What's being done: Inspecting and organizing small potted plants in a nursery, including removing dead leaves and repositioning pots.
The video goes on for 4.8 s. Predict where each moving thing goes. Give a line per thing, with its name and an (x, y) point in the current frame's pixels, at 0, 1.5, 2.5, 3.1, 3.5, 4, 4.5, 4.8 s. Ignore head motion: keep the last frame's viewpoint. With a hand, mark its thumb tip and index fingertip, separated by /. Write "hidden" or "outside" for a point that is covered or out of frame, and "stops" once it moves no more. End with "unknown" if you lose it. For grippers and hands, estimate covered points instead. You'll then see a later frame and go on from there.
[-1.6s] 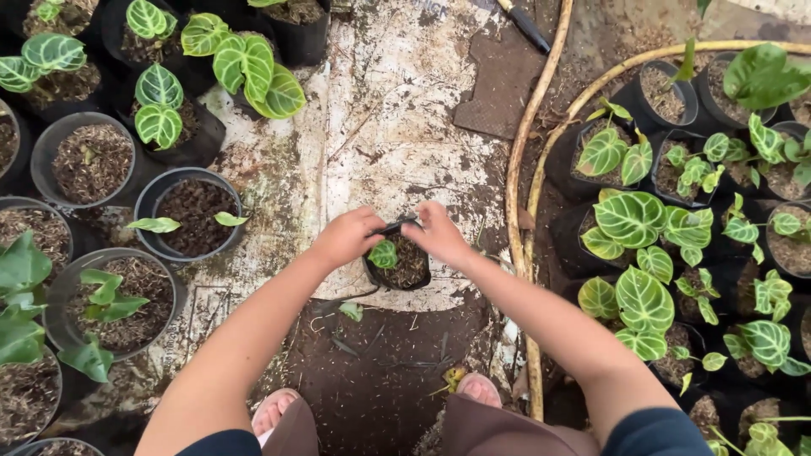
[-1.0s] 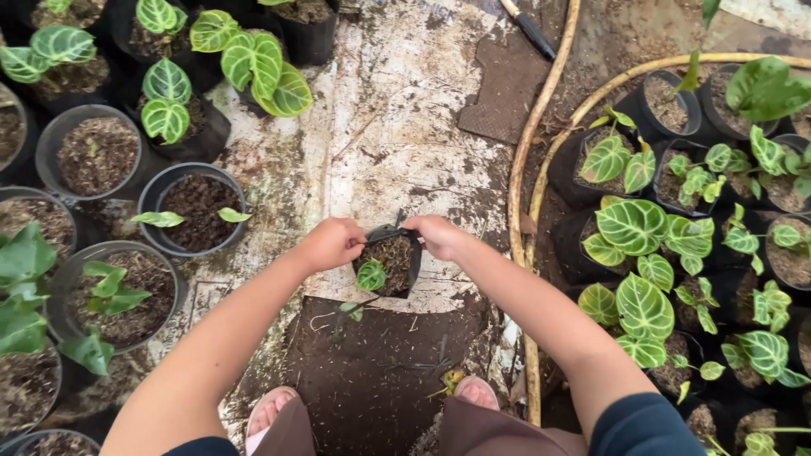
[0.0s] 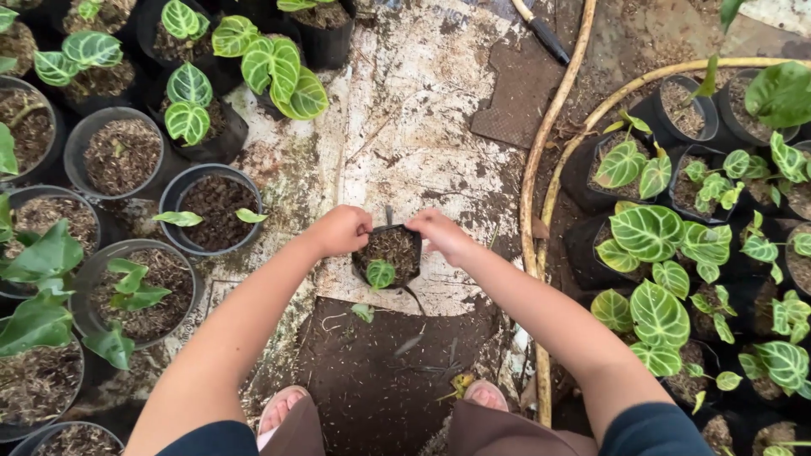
black polybag with one-leaf seedling: (388, 257) (372, 261) (354, 256) (352, 257) (351, 257) (356, 255) stops
left hand: (365, 242)/(368, 237) (359, 241)/(358, 239) (340, 241)/(340, 221) (364, 224)/(370, 222) (366, 226)/(377, 226) (382, 230)/(386, 235) (352, 224)/(350, 226) (344, 234)/(349, 235)
right hand: (403, 220)/(410, 224) (396, 226)/(391, 226) (381, 276)/(382, 261) (391, 261)/(390, 247) (380, 268)/(379, 257) (395, 251)/(391, 246) (393, 246)/(395, 230) (378, 239)/(378, 231)

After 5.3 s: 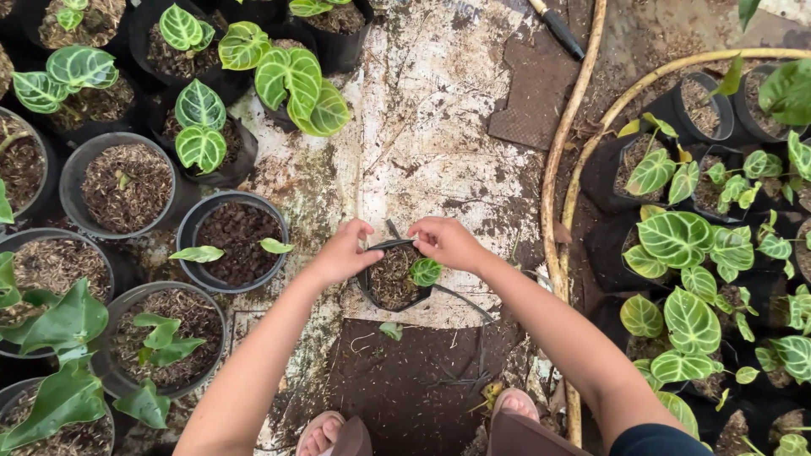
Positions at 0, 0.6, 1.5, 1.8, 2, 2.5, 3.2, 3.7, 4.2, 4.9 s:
left hand: (384, 254)/(374, 234) (368, 261)/(368, 252) (373, 256)/(366, 253) (403, 321)/(394, 311) (400, 313)/(396, 311) (386, 326)/(389, 328) (389, 296)/(377, 285) (372, 290)/(375, 279) (419, 329)/(415, 316) (423, 329)/(430, 318)
right hand: (416, 247)/(408, 240) (408, 245)/(406, 238) (431, 254)/(422, 235) (454, 283)/(440, 283) (447, 289)/(437, 287) (442, 299)/(445, 298) (426, 270)/(413, 260) (426, 281)/(421, 273) (429, 271)/(416, 266) (424, 262)/(421, 249)

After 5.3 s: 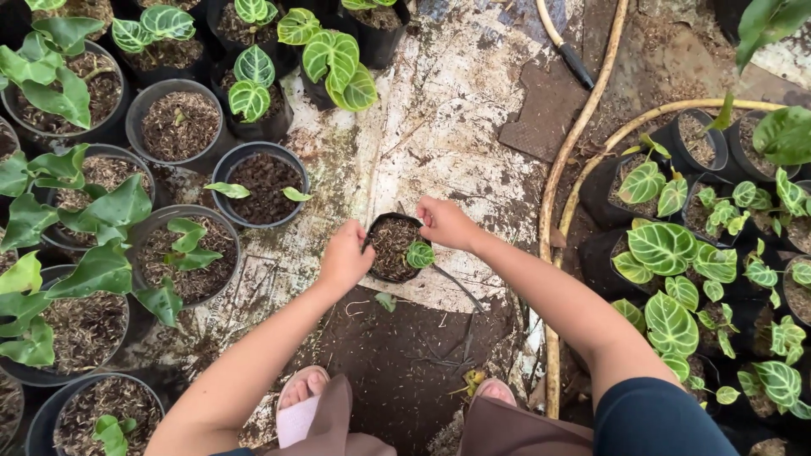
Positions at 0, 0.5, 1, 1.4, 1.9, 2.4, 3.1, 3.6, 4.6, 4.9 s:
black polybag with one-leaf seedling: (395, 248) (397, 248) (399, 249) (400, 247) (397, 254) (397, 254) (397, 254) (397, 254) (405, 245) (409, 224)
black polybag with two veined leaves: (255, 98) (255, 98) (255, 98) (255, 98) (255, 98) (260, 98) (318, 94) (414, 308) (418, 327) (418, 327)
left hand: (369, 249)/(363, 242) (374, 234)/(377, 215) (372, 250)/(377, 239) (370, 246)/(376, 234) (268, 381)/(229, 389) (224, 126)/(236, 129) (277, 79)/(262, 91) (365, 289)/(361, 302) (376, 237)/(364, 251) (378, 220)/(366, 227)
right hand: (422, 232)/(420, 220) (415, 228)/(417, 216) (427, 244)/(419, 241) (424, 251)/(416, 247) (400, 188)/(397, 179) (289, 116)/(295, 124) (353, 114)/(362, 128) (455, 316)/(465, 330) (434, 246)/(439, 261) (440, 219)/(442, 238)

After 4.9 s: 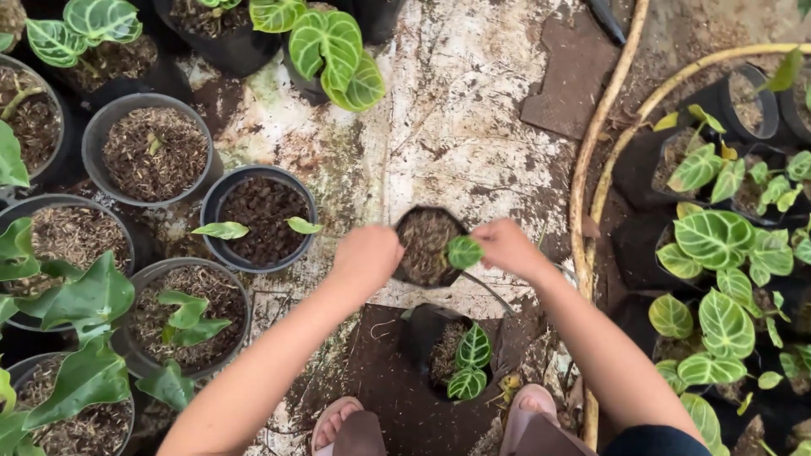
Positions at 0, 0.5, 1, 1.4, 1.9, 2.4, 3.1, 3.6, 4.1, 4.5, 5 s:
black polybag with one-leaf seedling: (431, 246) (284, 92) (234, 87) (235, 94) (237, 104) stops
black polybag with two veined leaves: (449, 352) (449, 352) (449, 352) (449, 352) (450, 351) (451, 351) (453, 350) (443, 348) (425, 348) (432, 347) (414, 347)
left hand: (398, 252)/(384, 258) (218, 74)/(207, 103) (187, 67)/(170, 84) (266, 112)/(246, 118) (439, 355)/(430, 337) (438, 343)/(443, 323) (444, 323)/(449, 323) (430, 319)/(426, 326) (395, 344)/(395, 344) (418, 327)/(419, 326) (397, 351)/(403, 337)
right hand: (465, 237)/(469, 257) (322, 78)/(350, 115) (277, 86)/(286, 111) (376, 163)/(373, 165) (504, 351)/(497, 330) (476, 336)/(466, 310) (464, 317)/(459, 315) (471, 356)/(475, 331) (442, 312)/(436, 314) (458, 343)/(460, 321) (431, 324)/(430, 322)

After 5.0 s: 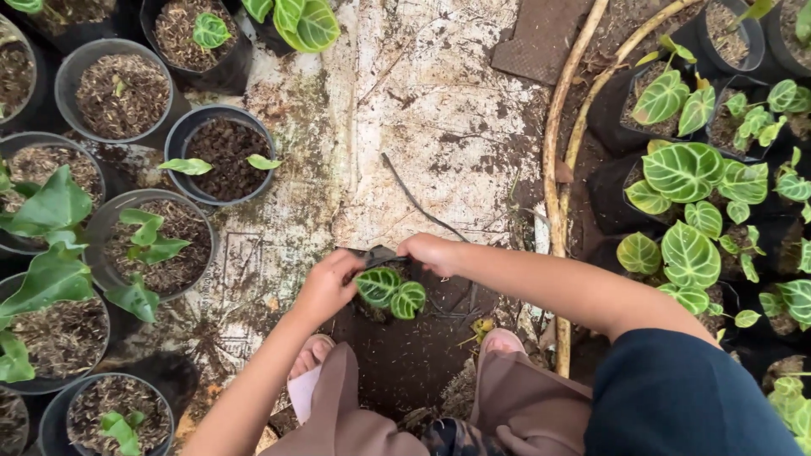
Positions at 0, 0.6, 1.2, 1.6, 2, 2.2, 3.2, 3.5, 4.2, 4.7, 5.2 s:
black polybag with two veined leaves: (385, 286) (378, 285) (374, 287) (363, 285) (365, 283) (360, 284) (356, 278) (352, 275) (352, 267) (358, 261) (359, 263)
left hand: (361, 282)/(367, 269) (358, 276)/(362, 274) (360, 265)/(363, 263) (353, 268)/(354, 251) (359, 253)/(366, 247) (351, 255)/(359, 247) (350, 252)/(356, 252) (337, 252)/(343, 255) (334, 245)/(338, 244) (348, 238)/(350, 235) (350, 230)/(347, 232)
right hand: (395, 258)/(397, 259) (406, 252)/(396, 252) (408, 259)/(402, 258) (407, 267)/(406, 253) (387, 296)/(398, 278) (376, 291)/(392, 273) (379, 285)/(396, 283) (395, 276)/(392, 261) (399, 258)/(396, 254) (395, 259)/(404, 250) (402, 281)/(408, 267)

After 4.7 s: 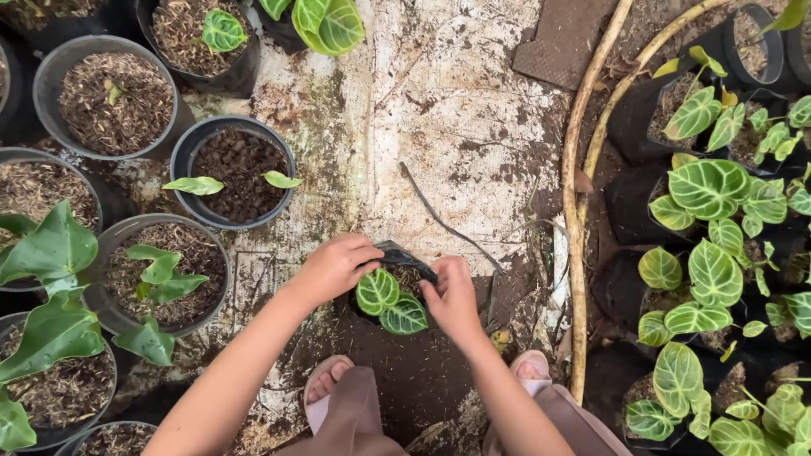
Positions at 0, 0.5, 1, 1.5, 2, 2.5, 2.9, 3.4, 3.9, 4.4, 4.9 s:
black polybag with two veined leaves: (392, 290) (392, 291) (392, 291) (390, 286) (402, 277) (408, 282) stops
left hand: (378, 264)/(380, 260) (380, 254)/(376, 255) (390, 255)/(387, 257) (369, 303)/(341, 323) (391, 292)/(369, 284) (396, 289)/(370, 275) (384, 280)/(362, 266) (405, 303)/(389, 290) (413, 302)/(383, 273) (382, 301)/(365, 295) (386, 310)/(379, 302)
right hand: (423, 281)/(433, 271) (429, 302)/(436, 288) (409, 269)/(417, 263) (405, 254)/(395, 243) (436, 263)/(425, 253) (457, 282)/(429, 263) (432, 274)/(420, 257) (439, 299)/(425, 258) (440, 301)/(442, 269) (447, 287)/(441, 271) (434, 257)/(433, 239)

